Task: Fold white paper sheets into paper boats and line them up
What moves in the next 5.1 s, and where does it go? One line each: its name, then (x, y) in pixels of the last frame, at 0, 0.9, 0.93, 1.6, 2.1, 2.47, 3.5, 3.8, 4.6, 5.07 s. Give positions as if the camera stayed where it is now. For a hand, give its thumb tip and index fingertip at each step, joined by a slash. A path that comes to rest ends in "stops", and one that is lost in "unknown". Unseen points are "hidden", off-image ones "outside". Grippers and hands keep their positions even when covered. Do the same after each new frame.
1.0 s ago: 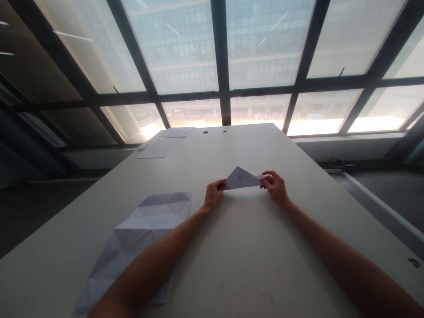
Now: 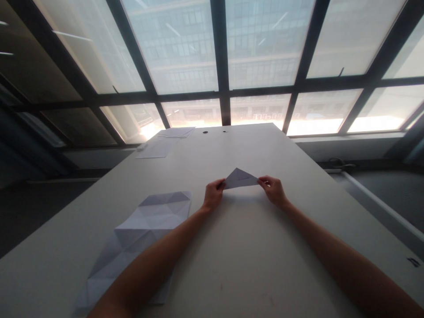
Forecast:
folded white paper: (240, 179) (242, 188) (242, 188) (242, 192) (243, 194) (242, 195) (241, 196) (244, 192) stops
left hand: (226, 184)/(228, 179) (225, 189)/(233, 185) (226, 190)/(233, 186) (233, 200)/(247, 192) (242, 204)/(246, 190) (240, 201)/(245, 191) (238, 198)/(244, 188) (243, 205)/(246, 191) (241, 199)/(243, 188) (242, 200)/(244, 188)
right hand: (258, 180)/(256, 181) (261, 185)/(258, 181) (261, 185)/(258, 182) (251, 192)/(249, 191) (247, 192)/(247, 182) (251, 189)/(253, 179) (238, 201)/(242, 185) (245, 194)/(248, 182) (254, 189)/(256, 179) (244, 195)/(242, 185)

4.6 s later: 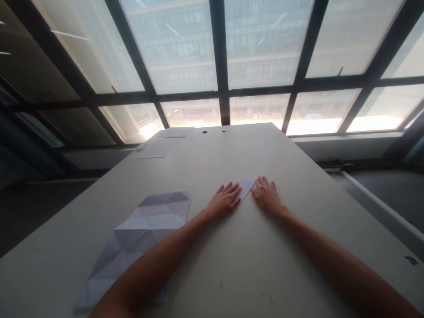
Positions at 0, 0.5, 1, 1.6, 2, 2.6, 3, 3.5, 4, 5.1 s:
left hand: (241, 199)/(242, 188) (241, 200)/(244, 188) (239, 198)/(241, 188) (233, 193)/(237, 182) (235, 195)/(239, 186) (239, 198)/(236, 184) (239, 197)/(238, 186) (235, 193)/(239, 188) (232, 191)/(237, 183) (230, 193)/(238, 183)
right hand: (253, 189)/(256, 179) (244, 195)/(242, 184) (252, 189)/(253, 180) (252, 188)/(255, 181) (252, 190)/(249, 186) (246, 195)/(244, 188) (245, 198)/(240, 189) (245, 197)/(240, 189) (246, 195)/(241, 186) (253, 195)/(240, 185)

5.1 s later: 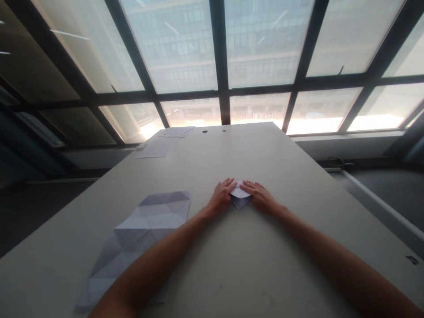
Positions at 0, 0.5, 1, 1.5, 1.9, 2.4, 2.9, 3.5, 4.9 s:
left hand: (230, 192)/(239, 183) (245, 209)/(245, 187) (244, 202)/(244, 185) (246, 205)/(244, 186) (246, 207)/(244, 186) (244, 202)/(244, 187) (242, 200)/(244, 187) unknown
right hand: (253, 194)/(240, 185) (244, 201)/(238, 187) (244, 199)/(241, 184) (250, 193)/(246, 183) stops

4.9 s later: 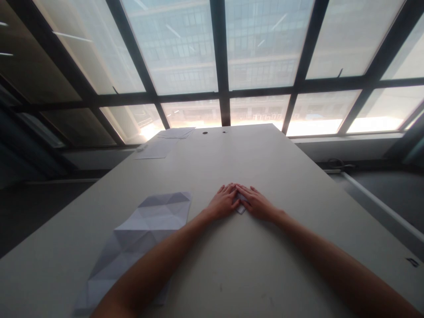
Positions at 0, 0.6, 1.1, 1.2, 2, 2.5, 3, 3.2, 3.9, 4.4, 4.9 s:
left hand: (240, 200)/(242, 187) (241, 202)/(240, 187) (241, 202)/(240, 186) (241, 201)/(241, 187) (235, 196)/(237, 186) (233, 195)/(237, 186) (238, 197)/(242, 187) (241, 201)/(243, 187) (243, 203)/(248, 190) (244, 205)/(248, 189) unknown
right hand: (242, 201)/(235, 187) (243, 202)/(237, 187) (243, 201)/(239, 187) (242, 201)/(239, 187) (251, 194)/(249, 183) (240, 203)/(234, 190) (243, 198)/(239, 187) stops

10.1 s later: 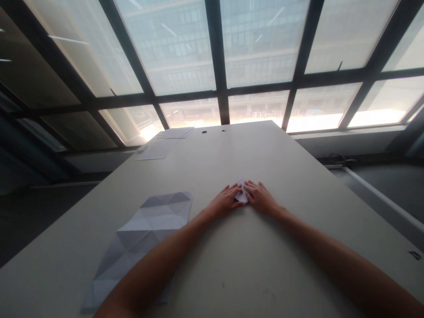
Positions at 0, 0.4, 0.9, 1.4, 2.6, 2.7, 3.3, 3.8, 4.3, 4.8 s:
left hand: (245, 205)/(245, 193) (245, 205)/(245, 193) (245, 208)/(243, 185) (239, 197)/(246, 189) (234, 191)/(237, 193) (234, 190)/(235, 192) (232, 188)/(233, 183) (232, 190)/(232, 182) (240, 198)/(246, 187) (242, 199)/(242, 185)
right hand: (247, 194)/(241, 185) (247, 194)/(242, 184) (247, 195)/(241, 185) (244, 190)/(239, 188) (249, 189)/(244, 191) (249, 188)/(244, 189) (252, 186)/(249, 182) (252, 188)/(251, 187) (246, 194)/(239, 192) (242, 198)/(243, 185)

